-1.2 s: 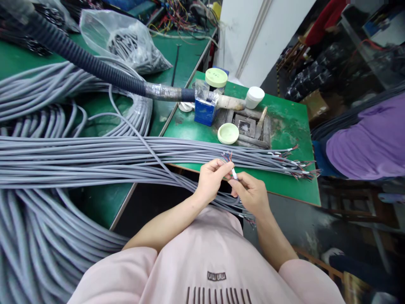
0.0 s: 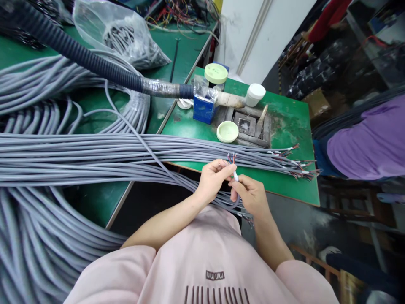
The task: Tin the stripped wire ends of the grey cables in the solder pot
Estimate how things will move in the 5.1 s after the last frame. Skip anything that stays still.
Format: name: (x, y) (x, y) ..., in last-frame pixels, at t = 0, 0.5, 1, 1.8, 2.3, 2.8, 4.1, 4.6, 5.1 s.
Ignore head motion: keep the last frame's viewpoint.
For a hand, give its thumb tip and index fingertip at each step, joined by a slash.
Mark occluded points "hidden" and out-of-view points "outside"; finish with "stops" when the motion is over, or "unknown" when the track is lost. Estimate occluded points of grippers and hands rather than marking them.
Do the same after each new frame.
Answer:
grey cable with stripped ends: (236, 178) (266, 199) hidden hidden hidden hidden hidden hidden hidden
grey cable with stripped ends: hidden hidden hidden (247, 199) (243, 204) (247, 197) (251, 174) (250, 166) (253, 161)
left hand: (238, 165)/(228, 173) (241, 160)/(236, 164) (246, 170)/(245, 170) (247, 171)/(238, 174) (244, 162)/(237, 158) (239, 172)/(237, 176) (233, 160)/(229, 160) unknown
right hand: (233, 182)/(232, 192) (262, 200)/(259, 210) (249, 199)/(243, 197) (242, 191)/(235, 192) (237, 186)/(231, 185) (242, 175)/(230, 168) (241, 141)/(242, 146) (231, 130)/(231, 133) (236, 127)/(235, 129)

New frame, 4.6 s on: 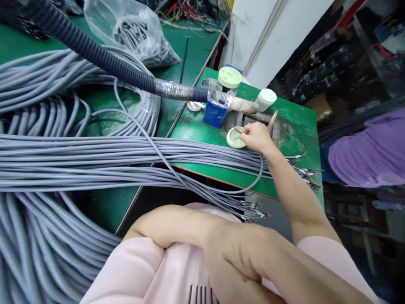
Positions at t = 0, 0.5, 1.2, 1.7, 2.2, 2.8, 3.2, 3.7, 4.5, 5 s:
grey cable with stripped ends: (260, 174) (263, 169) (265, 167) (268, 168) (258, 174) (266, 166) (265, 164) (268, 175) (255, 197) (256, 206)
right hand: (243, 136)/(241, 138) (247, 134)/(246, 135) (261, 130)/(260, 129) (260, 127)/(257, 129) (240, 136)/(240, 137) (264, 129)/(263, 130) (262, 130)/(261, 131) (263, 140)/(263, 146) (254, 177)/(250, 166) (261, 186)/(258, 177)

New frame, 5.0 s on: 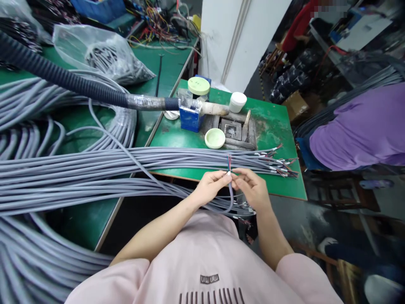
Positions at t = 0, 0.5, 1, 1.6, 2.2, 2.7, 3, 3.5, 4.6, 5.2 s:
grey cable with stripped ends: (232, 198) (230, 207) (226, 211) (224, 201) (217, 196) (222, 193) (222, 193) (223, 192) (242, 150) (238, 151)
left hand: (233, 178)/(238, 182) (238, 192)/(238, 200) (234, 196)/(236, 202) (225, 180)/(228, 183) (209, 166)/(214, 168) (216, 171)/(223, 173) (218, 174)/(224, 175) (216, 172)/(221, 173) (228, 190)/(232, 186) (227, 189)/(231, 186)
right hand: (234, 179)/(232, 171) (232, 171)/(230, 177) (247, 164)/(243, 171) (232, 172)/(224, 173) (217, 190)/(205, 186) (220, 157)/(218, 157) (218, 157)/(218, 158) (230, 151)/(230, 155) (224, 120)/(222, 123) (219, 124)/(218, 127)

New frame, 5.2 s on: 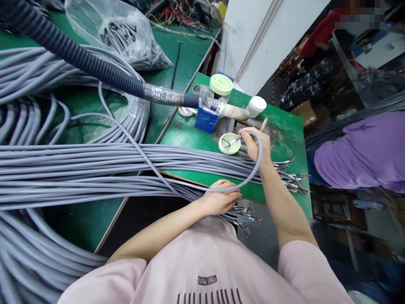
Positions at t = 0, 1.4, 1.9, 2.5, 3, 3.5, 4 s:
grey cable with stripped ends: (258, 163) (251, 143) (292, 181) (247, 215) (248, 221) stops
left hand: (238, 200)/(242, 196) (239, 199)/(243, 197) (244, 215)/(254, 218) (236, 192)/(241, 193) (237, 193)/(240, 197) (240, 196)/(241, 197) (237, 194)/(241, 196)
right hand: (242, 131)/(238, 134) (266, 118)/(262, 122) (276, 156)/(268, 149) (248, 219)/(239, 217) (249, 222)/(239, 221) (249, 225)/(239, 224) (248, 226)/(238, 226)

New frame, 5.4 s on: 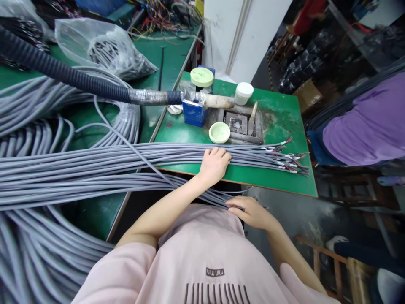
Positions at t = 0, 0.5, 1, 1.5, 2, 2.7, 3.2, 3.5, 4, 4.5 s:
grey cable with stripped ends: hidden (266, 187) (239, 202) (236, 187) (234, 184) (240, 198) (236, 188) (232, 185) (238, 163) (237, 162)
left hand: (229, 160)/(229, 158) (234, 185)/(235, 178) (238, 174)/(233, 179) (232, 167)/(227, 162) (232, 166)/(224, 167) (236, 179)/(234, 183) (232, 171)/(225, 173) (224, 167)/(221, 167) (215, 165)/(215, 167) (214, 165)/(214, 166)
right hand: (230, 208)/(224, 206) (273, 170)/(264, 166) (235, 186)/(230, 192) (230, 181)/(228, 187) (228, 181)/(227, 188) (234, 174)/(229, 174) (234, 170)/(231, 172) (227, 158)/(228, 165) (222, 129)/(225, 134) (221, 130)/(223, 134)

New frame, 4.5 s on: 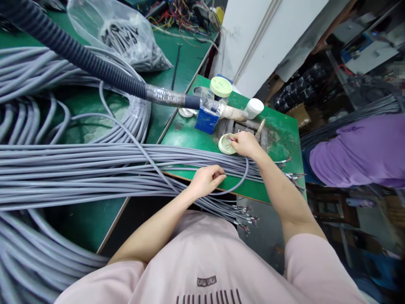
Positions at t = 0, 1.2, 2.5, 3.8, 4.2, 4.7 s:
grey cable with stripped ends: (244, 176) (242, 163) (255, 161) (273, 194) (268, 207) (260, 204)
left hand: (225, 177)/(224, 178) (224, 173)/(222, 176) (224, 173)/(224, 174) (238, 176)/(235, 173) (263, 180)/(257, 178) (265, 196)/(260, 192)
right hand: (233, 142)/(234, 146) (251, 133)/(250, 133) (255, 132)/(257, 136) (266, 160)/(267, 168) (266, 182)/(261, 182) (264, 192)/(260, 181)

